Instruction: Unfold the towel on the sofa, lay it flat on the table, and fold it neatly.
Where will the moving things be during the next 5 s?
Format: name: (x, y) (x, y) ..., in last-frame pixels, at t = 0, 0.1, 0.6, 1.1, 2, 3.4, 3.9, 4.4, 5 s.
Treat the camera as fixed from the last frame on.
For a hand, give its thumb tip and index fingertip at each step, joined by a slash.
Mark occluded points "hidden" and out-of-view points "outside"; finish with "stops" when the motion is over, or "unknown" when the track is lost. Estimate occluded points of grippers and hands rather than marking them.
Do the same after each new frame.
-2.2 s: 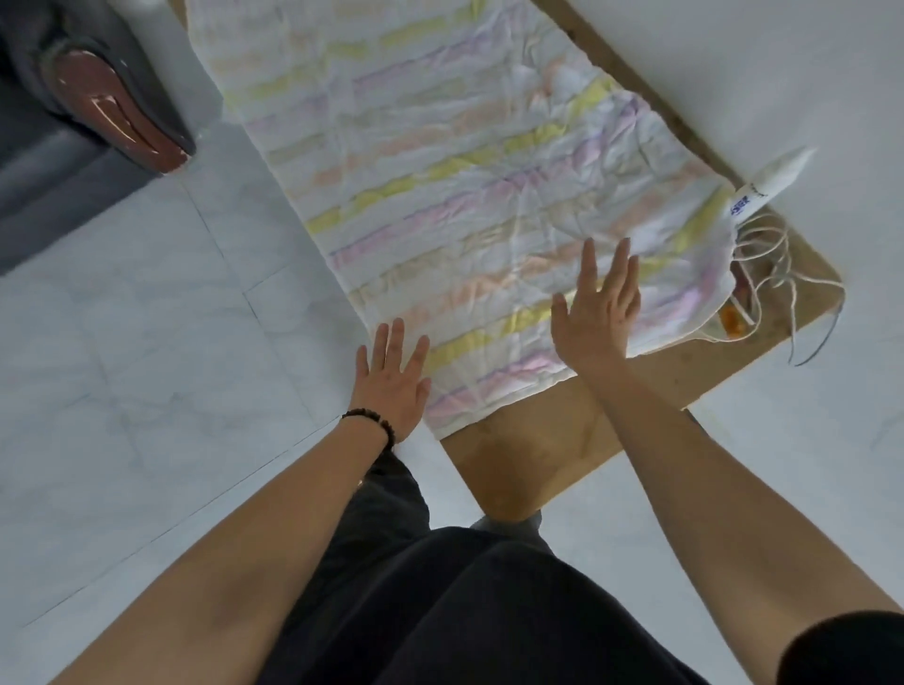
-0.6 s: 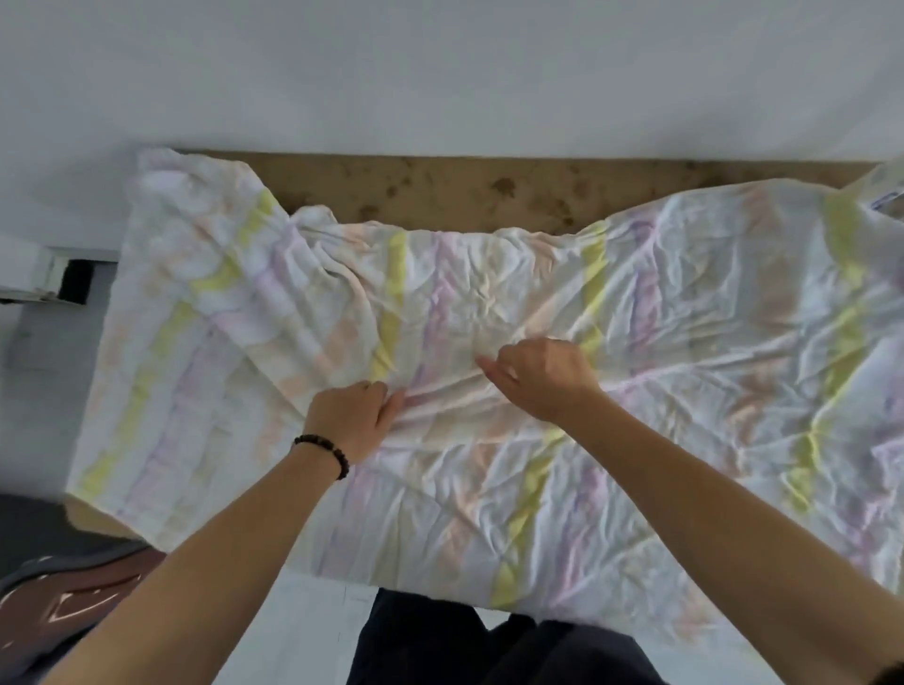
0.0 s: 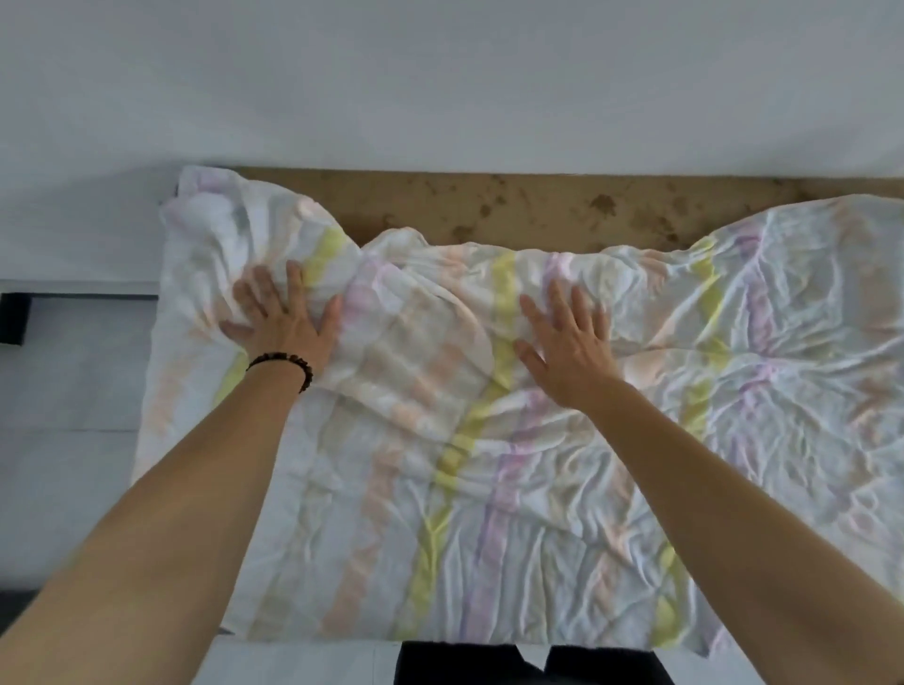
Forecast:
pastel striped white towel: (586, 438) (561, 446) (528, 450) (532, 450) (620, 479) (548, 352) (549, 394) (536, 391) (529, 399)
left hand: (338, 297)/(290, 266) (305, 334)/(255, 307) (255, 333)/(221, 291) (272, 360)/(271, 348) (342, 283)/(266, 300) (373, 233)/(303, 209) (373, 377)/(315, 345) (249, 232)/(204, 208) (319, 238)/(285, 202)
right hand: (520, 340)/(528, 297) (515, 346)/(528, 300) (489, 340)/(487, 287) (463, 278)/(463, 233) (604, 247)/(609, 234) (545, 231)/(592, 192) (533, 329)/(586, 278) (433, 263)/(463, 209) (444, 236)/(473, 200)

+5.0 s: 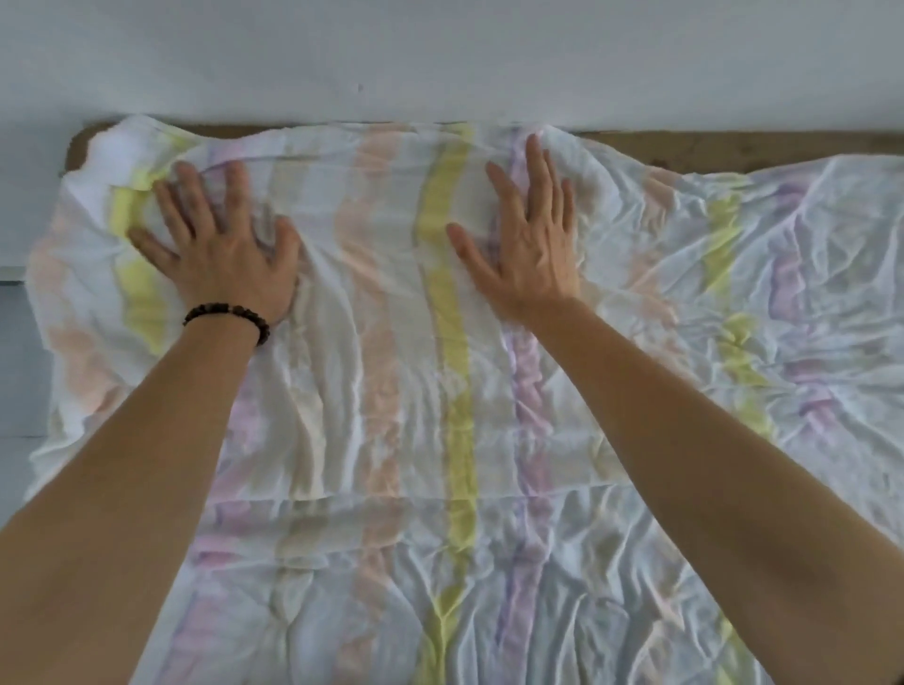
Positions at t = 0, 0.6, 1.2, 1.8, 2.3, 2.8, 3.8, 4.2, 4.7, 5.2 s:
pastel striped white towel: (579, 452) (594, 406) (615, 427) (714, 503) (869, 636) outside outside outside outside outside
left hand: (283, 226)/(232, 174) (676, 253)/(631, 188) (687, 246)/(645, 183) (665, 651)/(582, 630) outside outside outside outside outside outside
right hand: (457, 223)/(494, 169) (747, 219)/(784, 160) (789, 248)/(799, 191) (829, 601)/(843, 510) outside outside outside outside outside outside

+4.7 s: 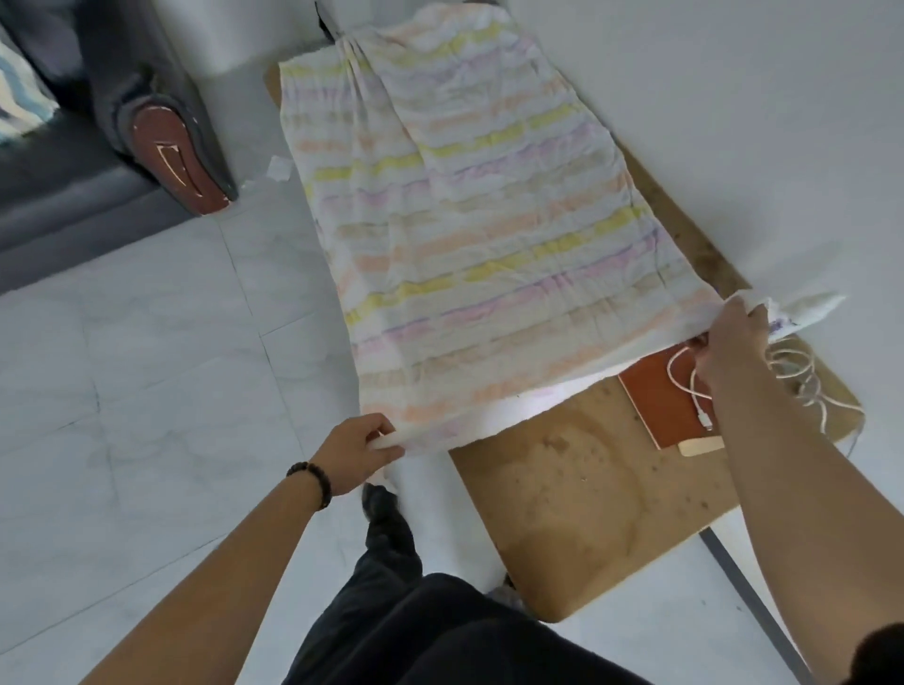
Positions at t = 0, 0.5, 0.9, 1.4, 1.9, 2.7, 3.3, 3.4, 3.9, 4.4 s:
pastel striped white towel: (473, 219) (413, 189) (465, 197) (473, 181) (458, 134) (395, 109) (404, 102) (415, 108) (448, 130) (446, 123)
left hand: (402, 448)/(390, 448) (302, 213)/(305, 231) (328, 156)/(323, 176) (334, 157)/(326, 164) (326, 102)/(329, 83) (289, 101)/(308, 94) (319, 89)/(341, 71) (334, 96)/(356, 80) (415, 32)/(421, 28) (482, 23)/(477, 26)
right hand: (733, 300)/(745, 301) (651, 166)/(683, 153) (592, 110)/(618, 102) (521, 88)/(556, 99) (360, 120)/(379, 104) (289, 145)/(295, 146) (335, 135)/(358, 129) (346, 133)/(376, 122) (429, 89)/(467, 86) (437, 93)/(478, 102)

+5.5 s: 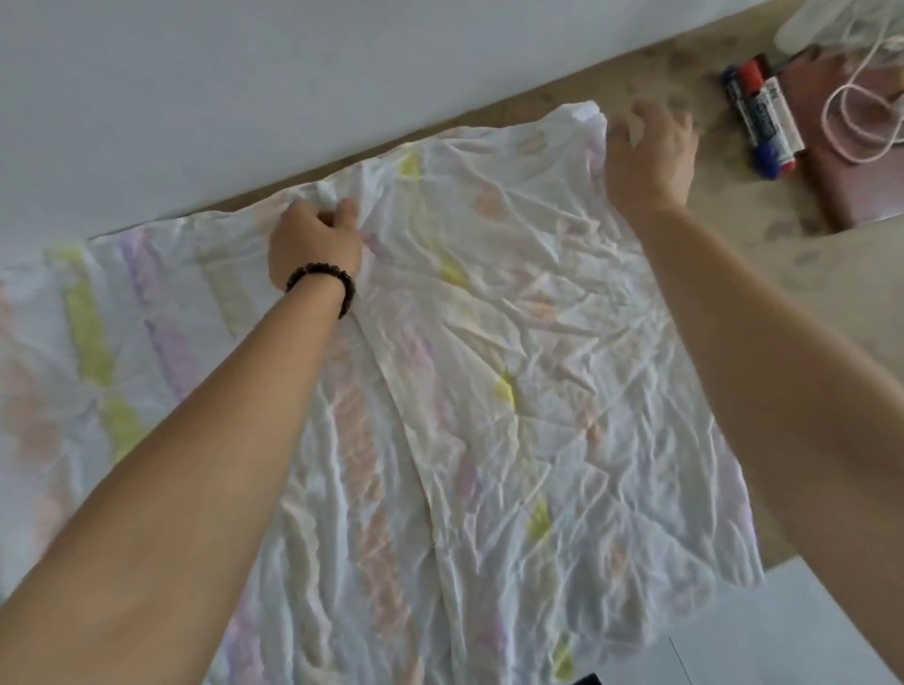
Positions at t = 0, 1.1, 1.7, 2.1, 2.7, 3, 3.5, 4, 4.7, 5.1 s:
pastel striped white towel: (403, 410) (414, 401) (400, 406) (389, 486) (435, 572) (444, 562) (462, 578) (458, 616) outside (315, 518)
left hand: (342, 193)/(336, 224) (465, 440)/(440, 392) (437, 464)/(399, 416) (532, 684)/(485, 619) outside (521, 670)/(483, 652) (503, 676)/outside outside outside outside
right hand: (627, 121)/(635, 110) (543, 372)/(546, 311) (549, 425)/(569, 362) (628, 595)/(652, 528) (709, 622)/(779, 583) (670, 587)/(676, 550) (677, 570)/(682, 575) (742, 662)/(740, 605) outside (129, 662)/(124, 594)

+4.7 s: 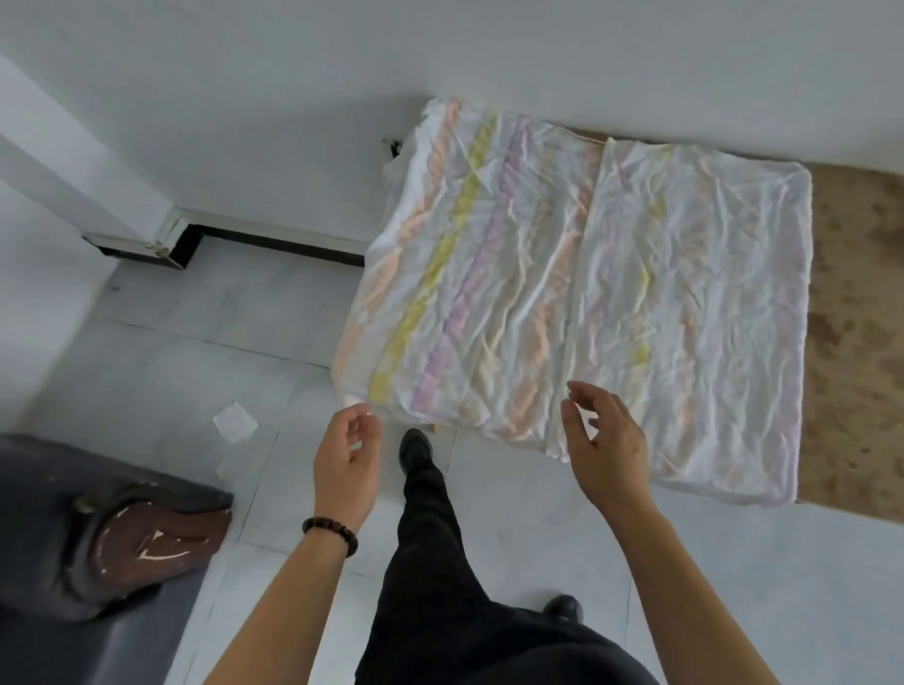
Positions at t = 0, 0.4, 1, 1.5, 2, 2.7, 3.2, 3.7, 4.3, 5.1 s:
pastel striped white towel: (586, 304) (543, 264) (529, 240) (516, 231) (569, 293) (683, 278) (660, 294) (646, 300) (667, 297) (684, 283)
left hand: (374, 416)/(374, 407) (347, 283)/(351, 299) (351, 267)/(356, 283) (317, 215)/(316, 213) (435, 275)/(411, 282) (626, 400)/(611, 391) (723, 419)/(713, 407) (700, 446)/(690, 414) (759, 331)/(796, 314) (783, 273)/(792, 271)
right hand: (569, 404)/(570, 384) (421, 272)/(430, 250) (410, 252)/(426, 229) (337, 194)/(349, 198) (553, 174)/(566, 189) (560, 297)/(581, 318) (739, 226)/(721, 225) (769, 343)/(778, 341) (803, 445)/(791, 446) (806, 388)/(827, 407)

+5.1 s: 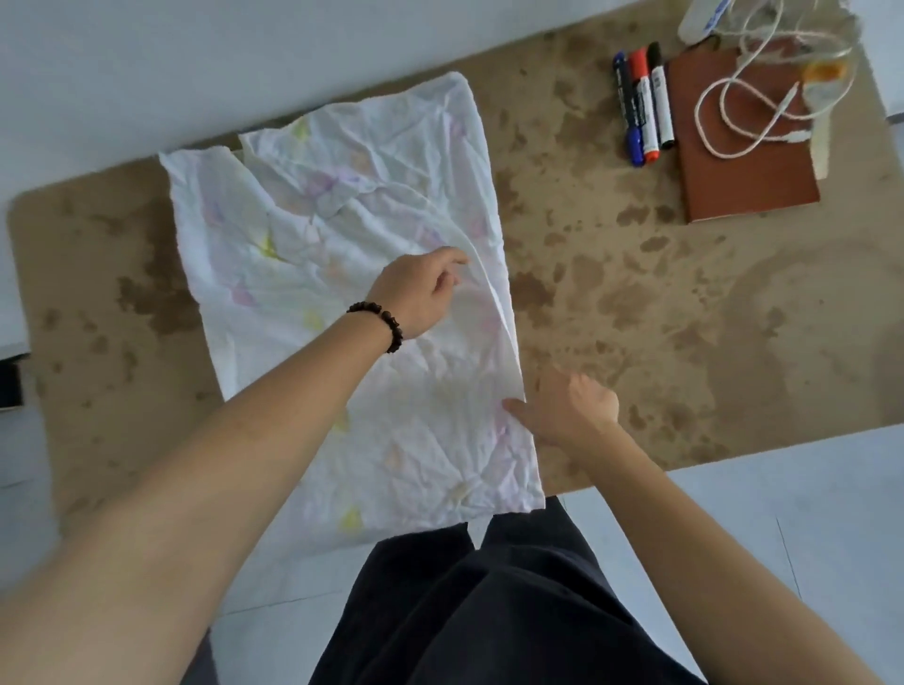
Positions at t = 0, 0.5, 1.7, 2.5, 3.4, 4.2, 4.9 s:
pastel striped white towel: (367, 311) (354, 326) (352, 303) (343, 294) (347, 285) (344, 292) (350, 369)
left hand: (442, 271)/(462, 253) (234, 178)/(238, 179) (215, 119)/(215, 125) (317, 203)/(288, 165) (342, 188)/(309, 146) (313, 374)/(282, 325) (303, 441)/(277, 403)
right hand: (508, 398)/(543, 399) (335, 205)/(324, 181) (433, 91)/(444, 102) (447, 200)/(472, 203) (425, 268)/(453, 217) (435, 360)/(459, 311) (426, 422)/(444, 373)

